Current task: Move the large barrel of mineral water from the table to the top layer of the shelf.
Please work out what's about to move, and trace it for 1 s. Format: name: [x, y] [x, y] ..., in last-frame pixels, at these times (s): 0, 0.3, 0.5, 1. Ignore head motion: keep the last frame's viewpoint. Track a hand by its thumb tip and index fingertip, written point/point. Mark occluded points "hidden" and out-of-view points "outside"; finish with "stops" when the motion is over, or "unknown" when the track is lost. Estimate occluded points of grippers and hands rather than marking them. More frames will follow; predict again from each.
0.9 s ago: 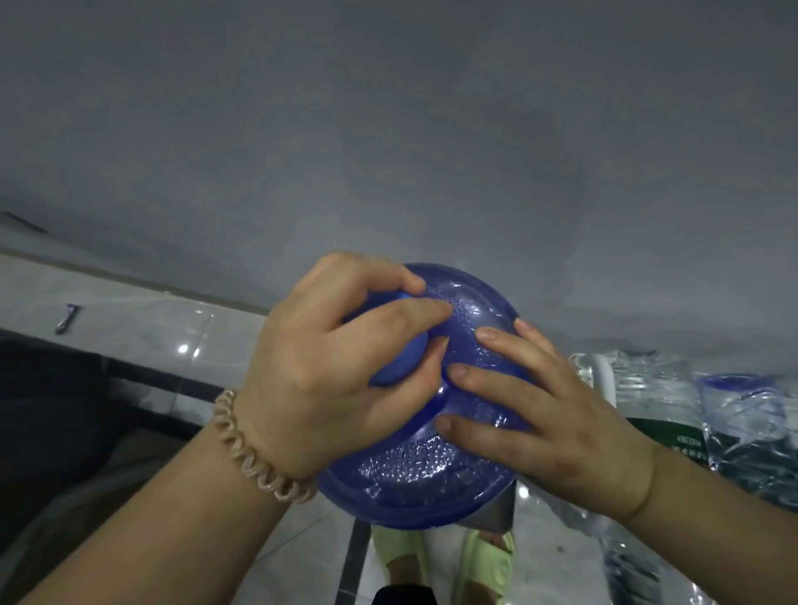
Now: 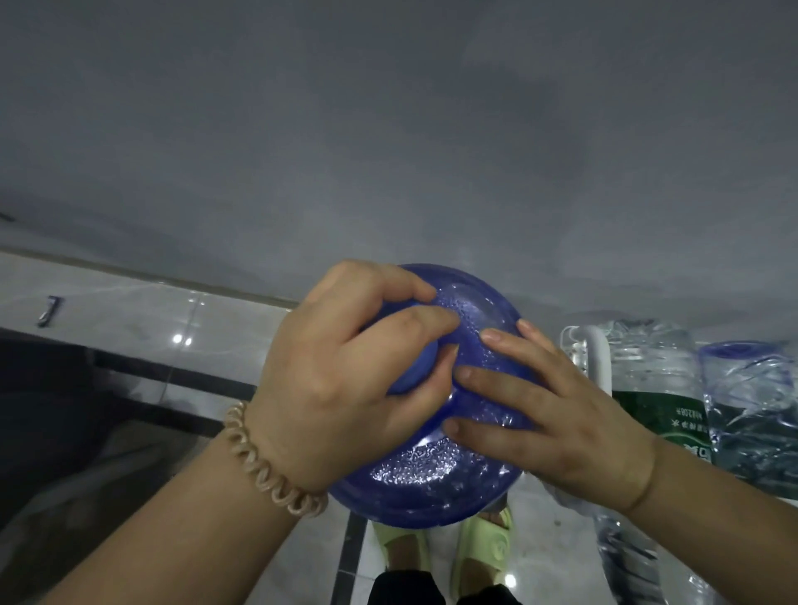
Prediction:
large blue water barrel: [414, 395] [442, 401] [459, 416] [474, 433]
left hand: [445, 329]/[437, 309] [487, 348]/[481, 326] [511, 372]/[505, 350] [534, 385]/[534, 377]
right hand: [466, 416]/[447, 399] [493, 422]/[474, 406] [512, 432]/[490, 425] [529, 442]/[507, 432]

